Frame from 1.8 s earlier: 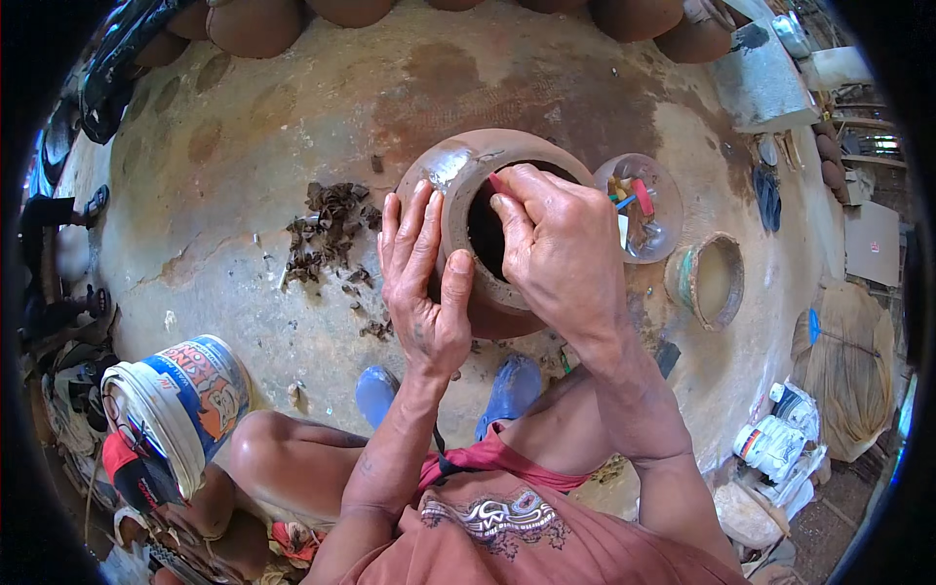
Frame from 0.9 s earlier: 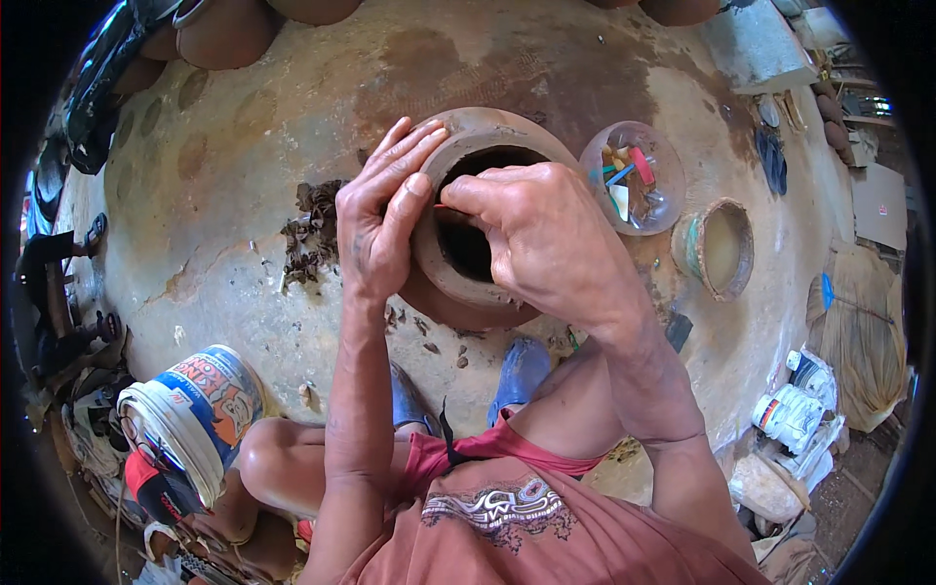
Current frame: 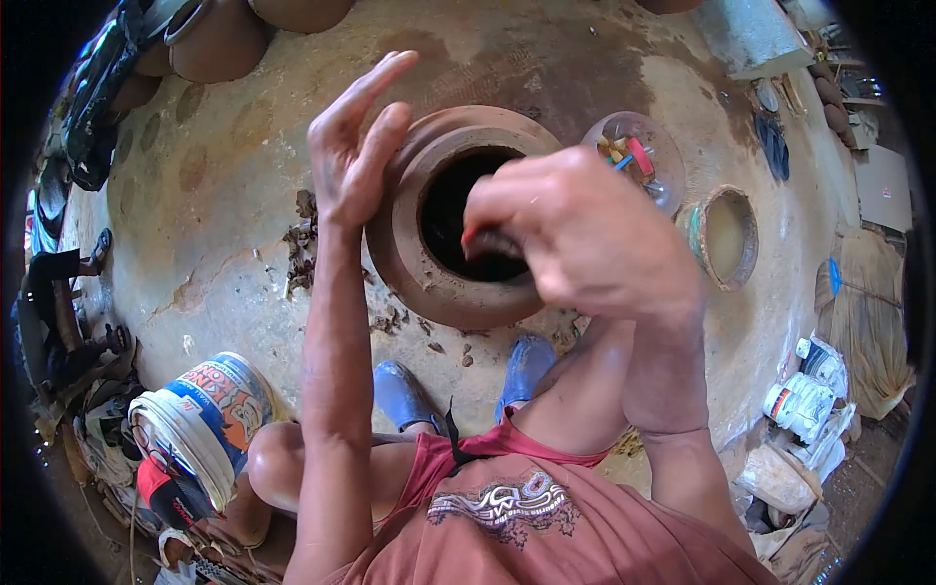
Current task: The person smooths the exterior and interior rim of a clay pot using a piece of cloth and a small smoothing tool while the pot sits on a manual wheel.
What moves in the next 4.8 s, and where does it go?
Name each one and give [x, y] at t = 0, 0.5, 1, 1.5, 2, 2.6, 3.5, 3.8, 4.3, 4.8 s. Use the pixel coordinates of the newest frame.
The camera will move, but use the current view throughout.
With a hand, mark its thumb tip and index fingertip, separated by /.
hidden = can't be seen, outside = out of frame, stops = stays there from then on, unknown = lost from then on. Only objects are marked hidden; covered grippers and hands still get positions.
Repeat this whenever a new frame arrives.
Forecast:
pink-red plastic scraper: [469, 238] [444, 152] [444, 178] [416, 218] [416, 240] [449, 224] [485, 161] [457, 161] [426, 189] [426, 216]
lump of clay trimmings: [494, 244] [279, 191] hidden hidden hidden hidden hidden hidden hidden hidden
curled lump of clay trimmings: hidden hidden hidden hidden hidden hidden hidden [448, 175] [432, 201] [435, 225]
left hand: [410, 113]/[405, 59] [303, 202]/[270, 145] [376, 246]/[359, 198] [388, 229]/[384, 177] [393, 173]/[406, 130] [397, 106]/[397, 75] [423, 222]/[394, 170] [415, 222]/[394, 170] [401, 192]/[404, 146] [413, 145]/[435, 122]
right hand: [516, 222]/[484, 220] [474, 150]/[475, 139] [459, 194]/[457, 181] [453, 223]/[435, 212] [456, 244]/[437, 235] [488, 221]/[461, 211] [480, 167]/[483, 151] [463, 175]/[461, 162] [456, 201]/[432, 181] [467, 225]/[443, 211]

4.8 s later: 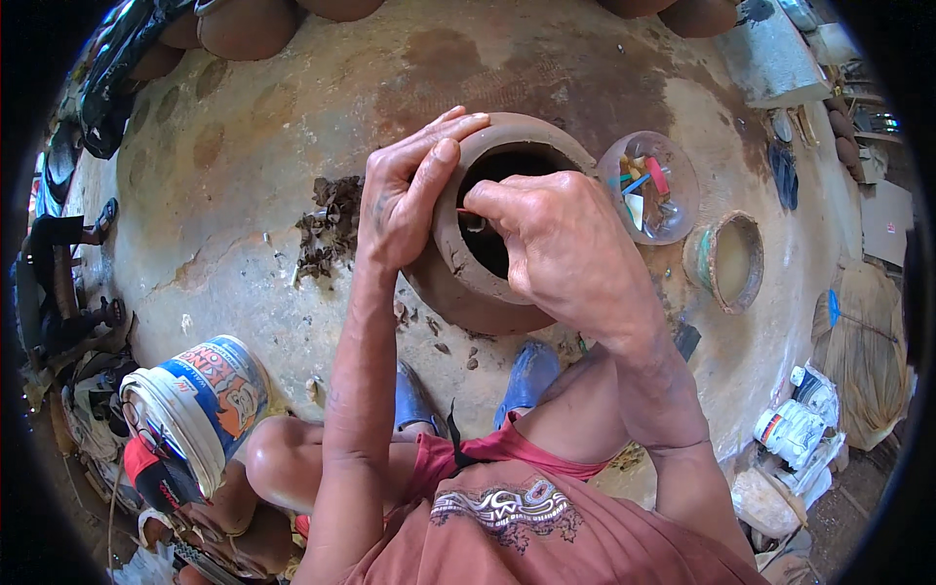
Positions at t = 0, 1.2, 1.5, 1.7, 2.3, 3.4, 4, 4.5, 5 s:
pink-red plastic scraper: [467, 214] [490, 158] [477, 184] [474, 195] [472, 238] [518, 157] [470, 201] [472, 243] [481, 227]
curled lump of clay trimmings: [474, 224] [492, 176] [485, 199] [484, 211] [488, 248] [523, 173] [482, 215] [486, 253] [495, 237]
left hand: [460, 142]/[479, 122] [434, 224]/[429, 170] [436, 216]/[441, 163] [434, 208]/[440, 158] [450, 156]/[472, 123] [408, 164]/[410, 130] [441, 219]/[435, 169] [449, 171]/[463, 136] [426, 130]/[443, 112]
right hand: [506, 227]/[483, 210] [514, 180]/[505, 160] [504, 209]/[492, 185] [503, 219]/[489, 193] [508, 241]/[490, 230] [547, 179]/[538, 163] [502, 224]/[488, 197] [509, 250]/[493, 239] [523, 227]/[498, 217]

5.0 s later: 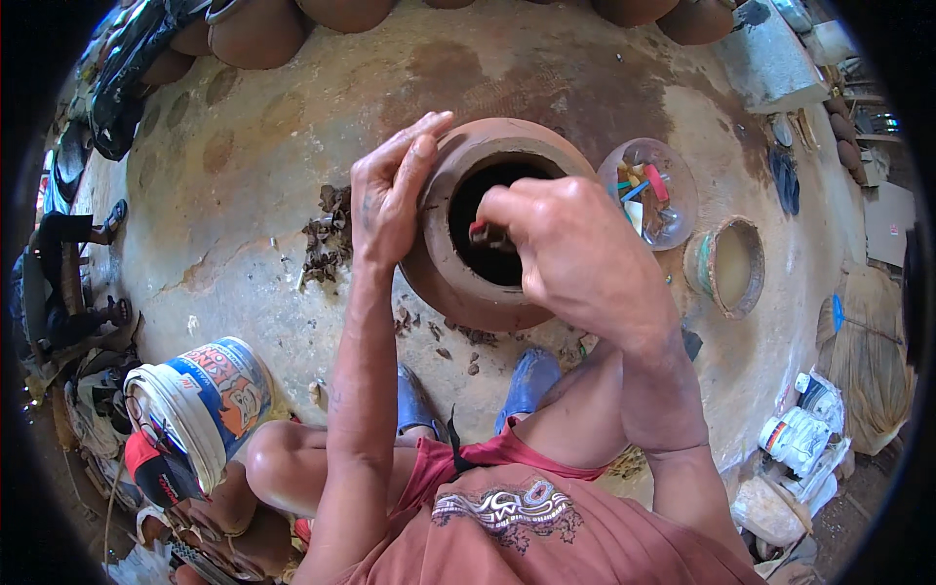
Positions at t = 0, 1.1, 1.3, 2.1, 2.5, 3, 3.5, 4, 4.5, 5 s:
pink-red plastic scraper: [478, 227] [459, 235] [464, 247] [468, 184] [462, 211] [474, 243] [481, 190] [473, 221] [480, 247] [489, 261]
curled lump of clay trimmings: [491, 235] [472, 247] [480, 257] [477, 198] [474, 224] [488, 253] [493, 201] [486, 232] [496, 257] [507, 268]
left hand: [427, 136]/[445, 119] [470, 140]/[498, 127] [491, 133]/[520, 128] [418, 211]/[417, 172] [430, 195]/[441, 155] [455, 148]/[468, 121] [406, 202]/[399, 162] [448, 205]/[444, 158] [458, 166]/[453, 120] [491, 116]/[485, 72]
right hand: [518, 226]/[495, 217] [497, 244]/[472, 230] [509, 252]/[480, 239] [501, 204]/[486, 182] [499, 214]/[471, 203] [516, 244]/[484, 231] [519, 192]/[491, 181] [508, 221]/[485, 210] [520, 248]/[495, 236] [532, 255]/[505, 246]

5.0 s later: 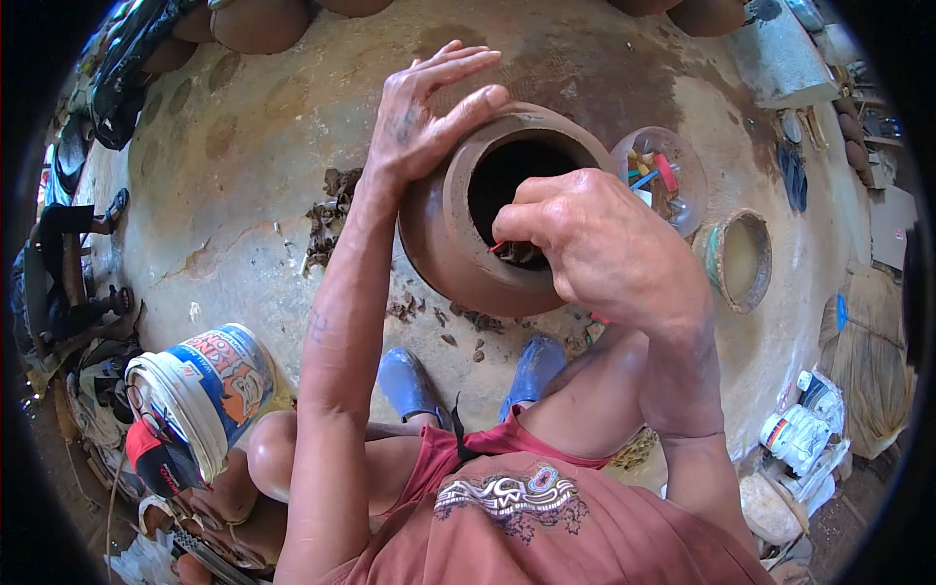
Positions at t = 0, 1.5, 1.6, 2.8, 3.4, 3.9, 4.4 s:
pink-red plastic scraper: [497, 246] [487, 244] [488, 246] [755, 104] [759, 207] [639, 323] hidden
curled lump of clay trimmings: [516, 253] [506, 247] [507, 248] [313, 104] hidden hidden hidden
left hand: [500, 98]/[493, 54] [459, 136]/[470, 103] [459, 130]/[469, 98] [304, 123]/[289, 90] [321, 191]/[306, 183] [322, 216]/[299, 211] [432, 240]/[399, 170]
right hand: [541, 240]/[514, 230] [530, 236]/[496, 225] [533, 236]/[498, 224] [739, 82]/[732, 85] [766, 195]/[763, 191] [650, 318]/[653, 317] [636, 230]/[636, 169]

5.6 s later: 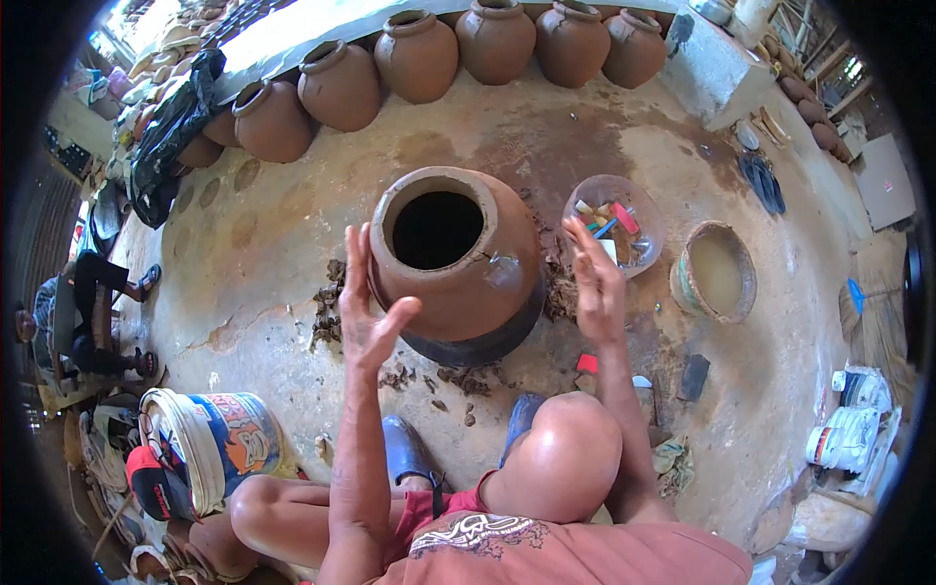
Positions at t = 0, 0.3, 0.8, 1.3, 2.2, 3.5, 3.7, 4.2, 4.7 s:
dark grey sponge: [693, 377] [693, 377] [698, 380] [735, 271] [739, 266] [494, 164] [502, 165] [512, 172] [541, 182]
black pottery wheel: [471, 345] [515, 311] [515, 311] [515, 311] [515, 311] [475, 357] [472, 361] stops
left hand: [417, 294]/[347, 227] [329, 270]/[335, 260] [388, 333]/[390, 317] [385, 323]/[384, 307] [384, 323]/[382, 312] [418, 335]/[431, 340] [472, 361]/[481, 372] [480, 363]/[503, 381] [493, 366]/[503, 376]
right hand: [581, 257]/[575, 226] [671, 344]/[685, 335] [687, 386]/[714, 366] [734, 287]/[747, 266] [728, 260]/[740, 261] [491, 183]/[477, 133] [497, 183]/[484, 137] [513, 191]/[497, 150] [544, 200]/[526, 152]

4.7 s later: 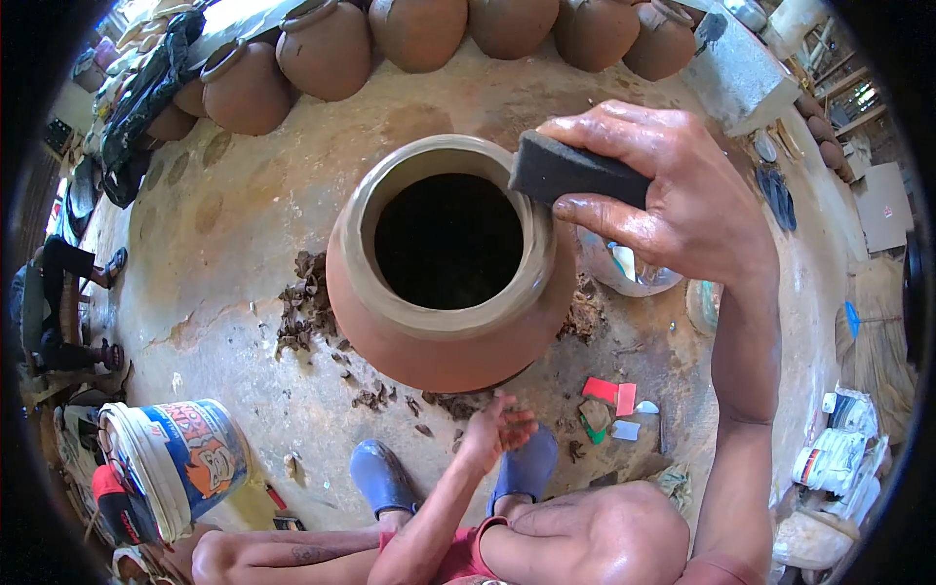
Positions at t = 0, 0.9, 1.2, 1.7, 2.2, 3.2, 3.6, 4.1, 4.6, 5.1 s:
clay pot: [450, 263] [460, 260] [434, 267] [404, 270] [399, 266] [370, 258] [333, 247] [329, 248] [326, 248] [319, 246]
dark grey sponge: [576, 175] [596, 246] [569, 258] [563, 287] [570, 300] [550, 309] [535, 296] [515, 295] [515, 306] [564, 364]
black pottery wheel: [456, 389] [476, 378] [455, 387] [480, 371] [483, 367] [497, 322] [489, 318] [488, 315] [500, 314] [514, 320]
left hand: [475, 385]/[486, 393] [444, 367]/[459, 373] [379, 346]/[389, 342] [370, 351]/[374, 341] [387, 357]/[398, 360] [389, 361]/[398, 355] [348, 337]/[362, 330] [356, 346]/[368, 345] [340, 338]/[343, 340] [347, 317]/[346, 308]
right hand: [578, 203]/[558, 126] [581, 260]/[589, 188] [567, 282]/[581, 206] [551, 315]/[585, 246] [557, 323]/[589, 273] [533, 324]/[563, 291] [520, 314]/[549, 283] [510, 314]/[532, 288] [504, 318]/[529, 294] [562, 377]/[589, 354]

